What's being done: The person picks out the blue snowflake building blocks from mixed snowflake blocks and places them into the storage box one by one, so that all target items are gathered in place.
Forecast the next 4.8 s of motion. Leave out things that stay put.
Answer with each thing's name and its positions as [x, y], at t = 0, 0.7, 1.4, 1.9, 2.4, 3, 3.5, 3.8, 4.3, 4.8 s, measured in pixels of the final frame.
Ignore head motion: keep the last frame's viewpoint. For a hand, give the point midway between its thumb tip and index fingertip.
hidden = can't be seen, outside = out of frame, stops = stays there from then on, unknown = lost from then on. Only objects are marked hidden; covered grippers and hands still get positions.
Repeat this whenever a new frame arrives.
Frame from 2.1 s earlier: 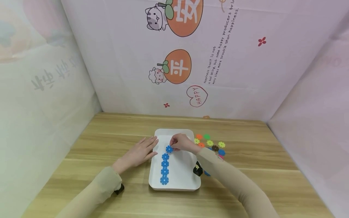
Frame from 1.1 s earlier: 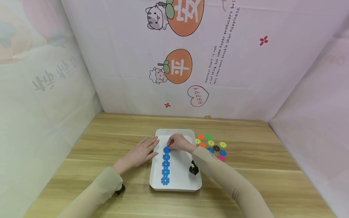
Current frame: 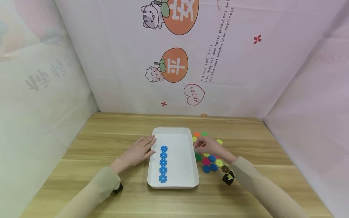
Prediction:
blue snowflake block: [214, 168] [214, 168] [213, 167] [214, 168] [213, 168] [192, 163] [179, 173] [177, 176] [176, 179] [177, 179]
right hand: [199, 149] [218, 167] [217, 169] [218, 169] [217, 165] [198, 160] [185, 170] [181, 172] [181, 174] [194, 163]

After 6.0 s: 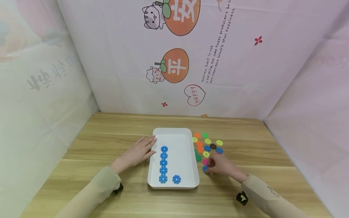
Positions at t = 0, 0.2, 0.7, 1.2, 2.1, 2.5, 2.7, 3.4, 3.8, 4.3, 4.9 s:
blue snowflake block: [206, 170] [206, 170] [206, 169] [208, 170] [198, 160] [183, 164] [178, 169] stops
right hand: [210, 170] [210, 171] [209, 171] [212, 172] [202, 156] [188, 162] [183, 165] [181, 167] [182, 167] [182, 167] [204, 150]

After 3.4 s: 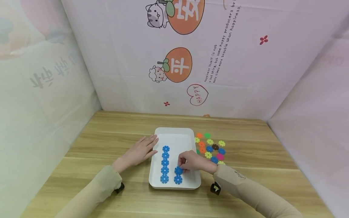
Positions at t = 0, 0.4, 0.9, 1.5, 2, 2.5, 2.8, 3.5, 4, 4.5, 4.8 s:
blue snowflake block: [222, 151] [222, 151] [222, 151] [222, 151] [222, 151] [222, 152] [222, 152] [221, 150] [204, 149] [186, 159] [181, 163]
right hand: [183, 168] [183, 168] [184, 167] [207, 151] [224, 150] [225, 153] [225, 152] [226, 148] [208, 148] [190, 156] [186, 160]

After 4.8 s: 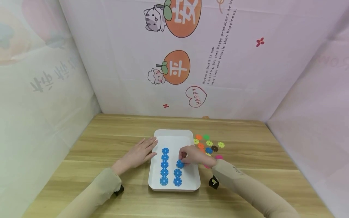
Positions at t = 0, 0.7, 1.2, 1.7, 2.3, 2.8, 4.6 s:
blue snowflake block: [214, 161] [214, 161] [214, 161] [214, 161] [214, 161] [213, 161] [190, 153]
right hand: [185, 161] [181, 162] [181, 162] [185, 157] [210, 155] [217, 162] [195, 150]

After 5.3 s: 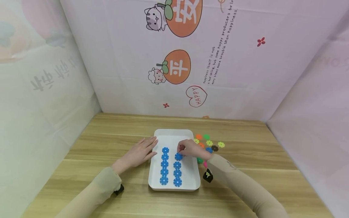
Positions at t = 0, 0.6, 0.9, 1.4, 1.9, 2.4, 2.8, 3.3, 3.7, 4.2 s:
right hand: [183, 153] [181, 154] [182, 154] [196, 145] [210, 147] [212, 151] [212, 151] [212, 152] [212, 151] [209, 143]

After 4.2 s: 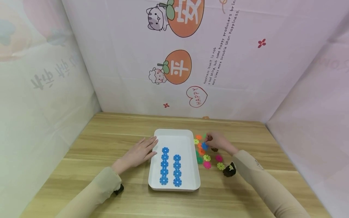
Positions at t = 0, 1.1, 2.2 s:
blue snowflake block: [204, 146] [180, 148] [177, 151]
right hand: [209, 143] [184, 145] [181, 148]

